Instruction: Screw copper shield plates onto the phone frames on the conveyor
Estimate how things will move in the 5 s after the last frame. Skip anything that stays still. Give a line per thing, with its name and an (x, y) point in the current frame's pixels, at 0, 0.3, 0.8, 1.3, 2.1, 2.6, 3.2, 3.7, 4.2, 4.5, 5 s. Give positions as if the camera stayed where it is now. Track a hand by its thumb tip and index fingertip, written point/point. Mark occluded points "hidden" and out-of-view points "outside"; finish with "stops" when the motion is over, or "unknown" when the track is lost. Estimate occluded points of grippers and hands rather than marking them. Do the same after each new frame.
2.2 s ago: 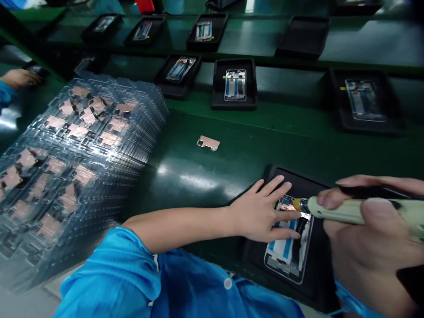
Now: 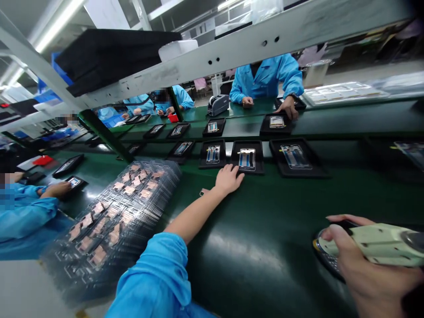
pale green electric screwdriver: (374, 244) (377, 243) (383, 243) (377, 239) (356, 207) stops
black tray with phone frame: (247, 158) (232, 159) stops
black tray with phone frame: (213, 155) (213, 154) (230, 183) (278, 284) stops
copper shield plate: (204, 192) (204, 192) (206, 194) (209, 196) (272, 237) (289, 226) (295, 228) (282, 247) (274, 250) stops
left hand: (240, 175)/(237, 167) (214, 165)/(210, 160) (212, 211)/(214, 206) (215, 220)/(215, 208) (268, 239)/(262, 232) (287, 265)/(284, 260) (298, 277)/(290, 264) (279, 278)/(280, 280) (280, 290)/(282, 297) (278, 289)/(281, 296) (282, 294)/(282, 265)
right hand: (330, 222)/(337, 220) (326, 222)/(331, 222) (331, 220)/(336, 219) (327, 222)/(335, 217) (281, 242)/(277, 234) (301, 236)/(299, 230) (304, 237)/(303, 233) (292, 246)/(288, 243) (285, 251)/(277, 248) (285, 251)/(278, 250) (293, 269)/(271, 249)

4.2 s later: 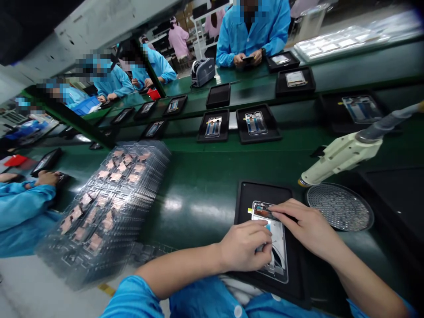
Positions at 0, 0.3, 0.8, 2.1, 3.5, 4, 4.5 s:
pale green electric screwdriver: (339, 158) (339, 158) (339, 158) (346, 155) (362, 173) (372, 176) (276, 185)
copper shield plate: (264, 211) (264, 211) (265, 211) (268, 199) stops
left hand: (269, 243)/(271, 249) (268, 243)/(270, 248) (271, 246)/(271, 223) (259, 214)/(262, 199) (254, 197)/(261, 187) (262, 203)/(268, 192) (277, 224)/(280, 207)
right hand: (274, 210)/(266, 210) (274, 210)/(267, 211) (281, 225)/(261, 211) (304, 170)/(356, 142) (323, 167)/(332, 166) (329, 168)/(349, 166) (273, 180)/(287, 169)

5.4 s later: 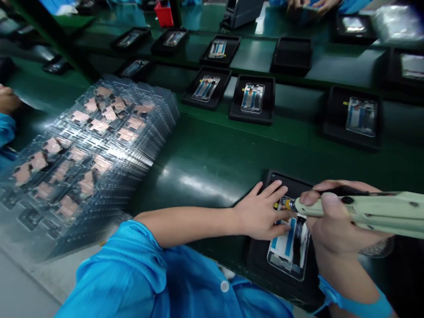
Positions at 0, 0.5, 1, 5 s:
black tray with phone frame: (290, 237) (280, 229) (304, 111) (319, 95)
left hand: (288, 229)/(294, 214) (246, 262)/(237, 247) (270, 132)/(269, 126) (162, 143)/(159, 128)

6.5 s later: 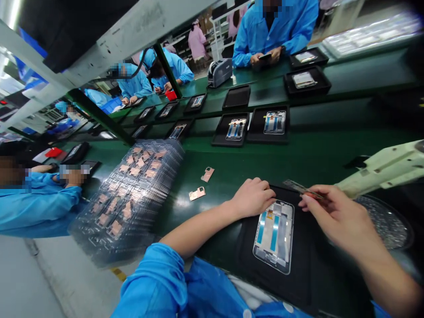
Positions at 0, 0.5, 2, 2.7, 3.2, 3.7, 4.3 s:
pale green electric screwdriver: (384, 170) (384, 170) (384, 170) (384, 170) (384, 170) (411, 181) outside
copper shield plate: (299, 188) (298, 192) (272, 207) (272, 207) (274, 206) (280, 204) (280, 204)
left hand: (275, 202)/(271, 198) (284, 209)/(276, 204) (276, 237)/(280, 236) (283, 242)/(287, 223) (283, 242)/(286, 222) (277, 215)/(277, 199) (273, 209)/(277, 198)
right hand: (303, 197)/(305, 193) (302, 195)/(299, 189) (285, 209)/(278, 207) (291, 216)/(275, 205) (287, 218)/(272, 208) unknown

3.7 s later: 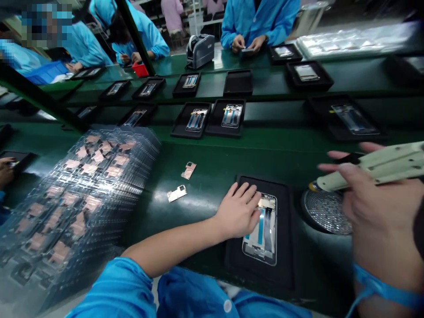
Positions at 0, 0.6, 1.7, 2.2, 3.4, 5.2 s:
pale green electric screwdriver: (372, 186) (403, 193) (317, 199) (299, 193) (384, 214) (392, 169)
black tray with phone frame: (260, 230) (260, 230) (260, 230) (260, 230) (255, 150) (257, 108)
black tray with phone frame: (229, 117) (229, 117) (229, 117) (229, 117) (229, 117) (268, 241)
copper shield plate: (266, 202) (266, 202) (266, 202) (266, 202) (255, 135) (261, 96)
copper shield plate: (177, 193) (177, 193) (177, 193) (177, 193) (177, 193) (190, 190)
left hand: (262, 213)/(261, 196) (258, 207)/(261, 195) (277, 233)/(276, 208) (275, 232)/(276, 207) (250, 179)/(252, 165) (183, 197)/(189, 199)

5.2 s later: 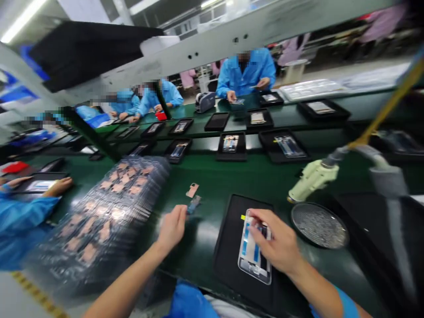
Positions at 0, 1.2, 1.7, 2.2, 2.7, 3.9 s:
copper shield plate: (193, 205) (267, 200) (259, 219) stops
left hand: (187, 210)/(192, 215) (270, 236)/(266, 230) (259, 246)/(258, 246) (258, 250)/(258, 251) (258, 250)/(258, 251) (264, 254)/(263, 243)
right hand: (255, 231)/(252, 215) (277, 205)/(272, 202) (268, 218)/(264, 219) (267, 219)/(264, 221) (267, 219)/(263, 222) (271, 234)/(259, 224)

